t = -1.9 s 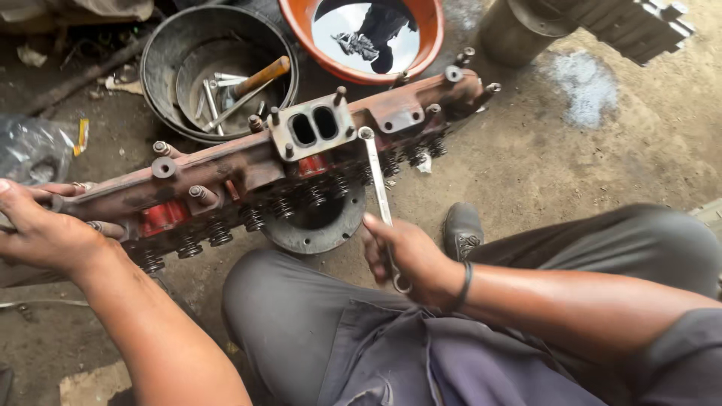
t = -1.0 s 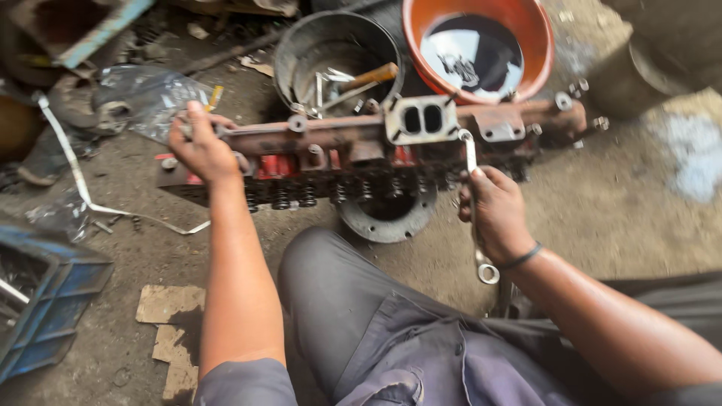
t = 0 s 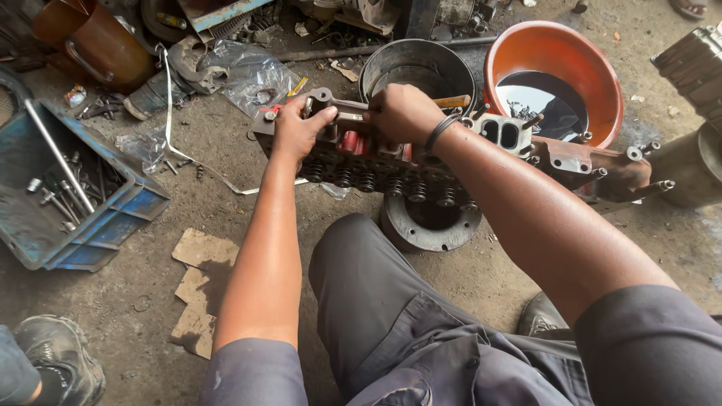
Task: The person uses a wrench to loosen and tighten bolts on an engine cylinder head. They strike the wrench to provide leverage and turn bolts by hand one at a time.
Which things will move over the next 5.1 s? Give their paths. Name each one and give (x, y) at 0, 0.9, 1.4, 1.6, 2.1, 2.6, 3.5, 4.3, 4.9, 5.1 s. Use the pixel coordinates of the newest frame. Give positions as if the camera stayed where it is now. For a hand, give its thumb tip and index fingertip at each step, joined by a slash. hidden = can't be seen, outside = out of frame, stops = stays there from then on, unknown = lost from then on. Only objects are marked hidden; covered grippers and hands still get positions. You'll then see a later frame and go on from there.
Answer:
silver ring wrench: (389, 120) (346, 175) (394, 136) (330, 179) (397, 145) (359, 174) (388, 158) (370, 165) (391, 137) (395, 132)
engine cylinder head with rusty manifold: (434, 164) (440, 154) (436, 161) (441, 157) (436, 165) (434, 151) (426, 159) (430, 154) (416, 158) (419, 156)
right hand: (368, 117)/(375, 125) (325, 158)/(328, 163) (397, 136)/(394, 134) (319, 186)/(305, 176) (401, 150)/(393, 152) (362, 176)/(357, 170) (400, 164)/(401, 172) (367, 167)/(359, 180) (394, 132)/(393, 150) (395, 135)/(406, 144)

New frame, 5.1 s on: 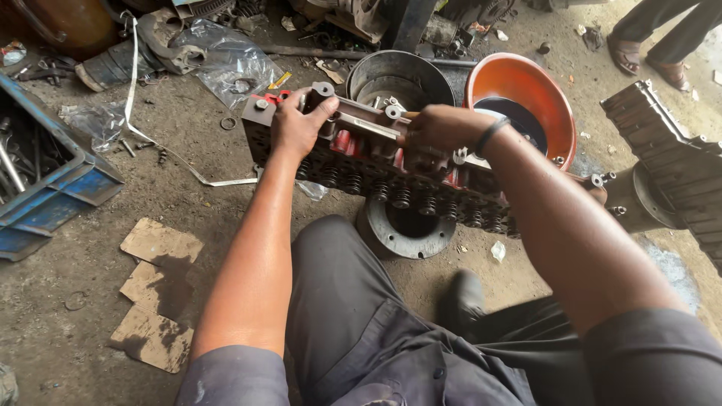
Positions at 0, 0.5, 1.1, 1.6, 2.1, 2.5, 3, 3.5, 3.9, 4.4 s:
silver ring wrench: (397, 136) (395, 118) (389, 163) (357, 177) (341, 181) (387, 146) (379, 157) (327, 186) (330, 184) (388, 141)
engine cylinder head with rusty manifold: (415, 164) (415, 161) (419, 164) (422, 177) (427, 172) (420, 174) (416, 170) (426, 173) (423, 168) (418, 170)
left hand: (333, 101)/(319, 93) (323, 95)/(312, 89) (307, 71)/(294, 97) (306, 77)/(301, 96) (306, 77)/(301, 104) (307, 77)/(300, 103) (305, 80)/(299, 106) (300, 80)/(300, 99) (304, 80)/(300, 102) (304, 79)/(300, 107)
right hand: (398, 139)/(406, 150) (404, 127)/(419, 134) (393, 168)/(382, 165) (347, 188)/(359, 202) (346, 186)/(337, 219) (391, 145)/(395, 171) (384, 161)/(390, 179) (320, 187)/(317, 211) (325, 193)/(323, 210) (392, 146)/(393, 163)

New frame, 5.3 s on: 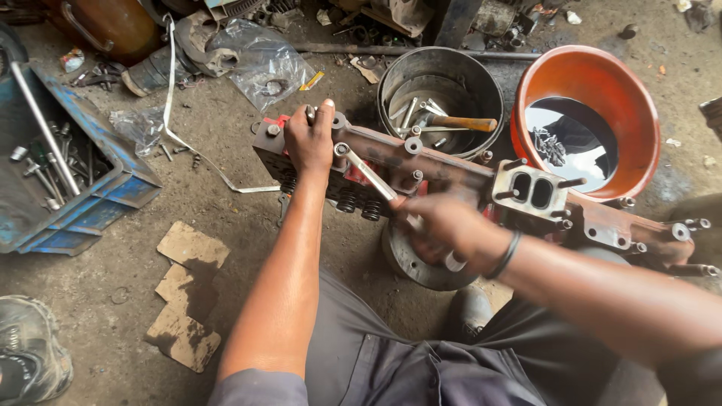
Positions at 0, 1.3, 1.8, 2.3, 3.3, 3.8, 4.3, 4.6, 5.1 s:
silver ring wrench: (396, 202) (417, 180) (411, 180) (406, 200) (409, 181) (409, 131) (412, 136) (412, 139) (413, 148)
engine cylinder head with rusty manifold: (457, 194) (451, 201) (448, 204) (449, 195) (448, 209) stops
right hand: (399, 203)/(404, 226) (419, 176)/(425, 206) (406, 178)/(421, 200) (410, 208)/(424, 226) (410, 179)/(417, 210) (413, 129)/(436, 138) (415, 137)/(443, 141) (418, 136)/(441, 142) (414, 145)/(443, 156)

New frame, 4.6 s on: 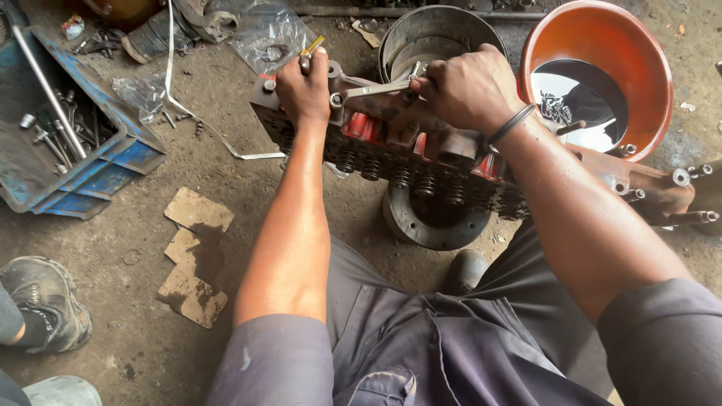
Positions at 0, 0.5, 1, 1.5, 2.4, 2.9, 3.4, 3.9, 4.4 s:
silver ring wrench: (412, 85) (412, 92) (415, 113) (414, 119) (390, 48) (387, 51) (388, 48) (388, 49) (390, 57)
right hand: (417, 80)/(442, 88) (413, 88)/(443, 101) (422, 124)/(447, 125) (418, 134)/(444, 135) (388, 41)/(415, 34) (384, 67)/(420, 48) (382, 63)/(423, 46) (379, 65)/(414, 41) (383, 67)/(417, 53)

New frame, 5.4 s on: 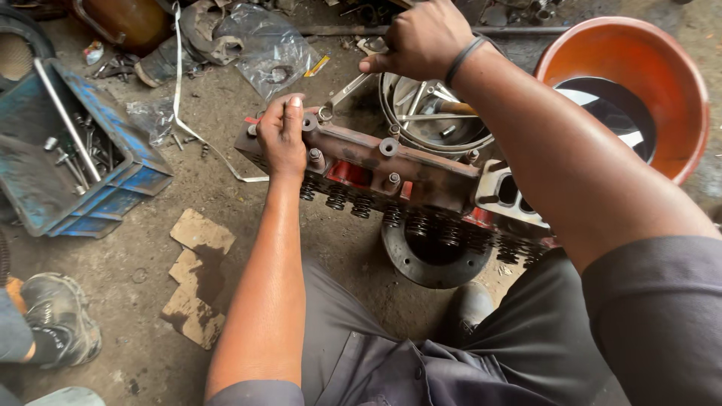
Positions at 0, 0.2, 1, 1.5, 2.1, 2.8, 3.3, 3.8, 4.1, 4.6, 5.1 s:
silver ring wrench: (378, 68) (367, 61) (355, 74) (361, 104) (353, 103) (357, 102) (389, 83) (343, 56) (388, 72) (390, 107) (381, 70)
right hand: (365, 72)/(410, 59) (348, 72)/(388, 51) (334, 104)/(343, 93) (327, 122)/(327, 107) (324, 119)/(320, 102) (323, 117)/(327, 105) (327, 82)/(345, 93) (316, 101)/(336, 87) (332, 100)/(356, 102) (369, 120)/(400, 117) (355, 77)/(395, 69)

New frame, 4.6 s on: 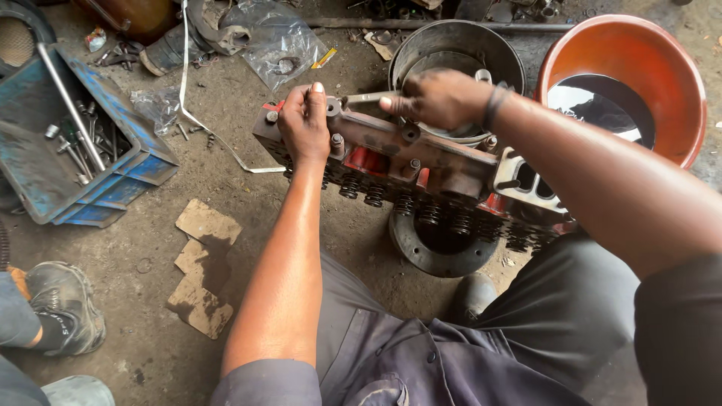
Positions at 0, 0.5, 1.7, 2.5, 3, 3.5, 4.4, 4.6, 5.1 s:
silver ring wrench: (406, 94) (397, 57) (407, 73) (402, 46) (365, 45) (382, 62) (420, 101) (416, 74) (396, 52)
right hand: (387, 106)/(415, 104) (372, 64)/(409, 57) (396, 79)/(440, 74) (388, 46)/(423, 31) (360, 45)/(369, 14) unknown

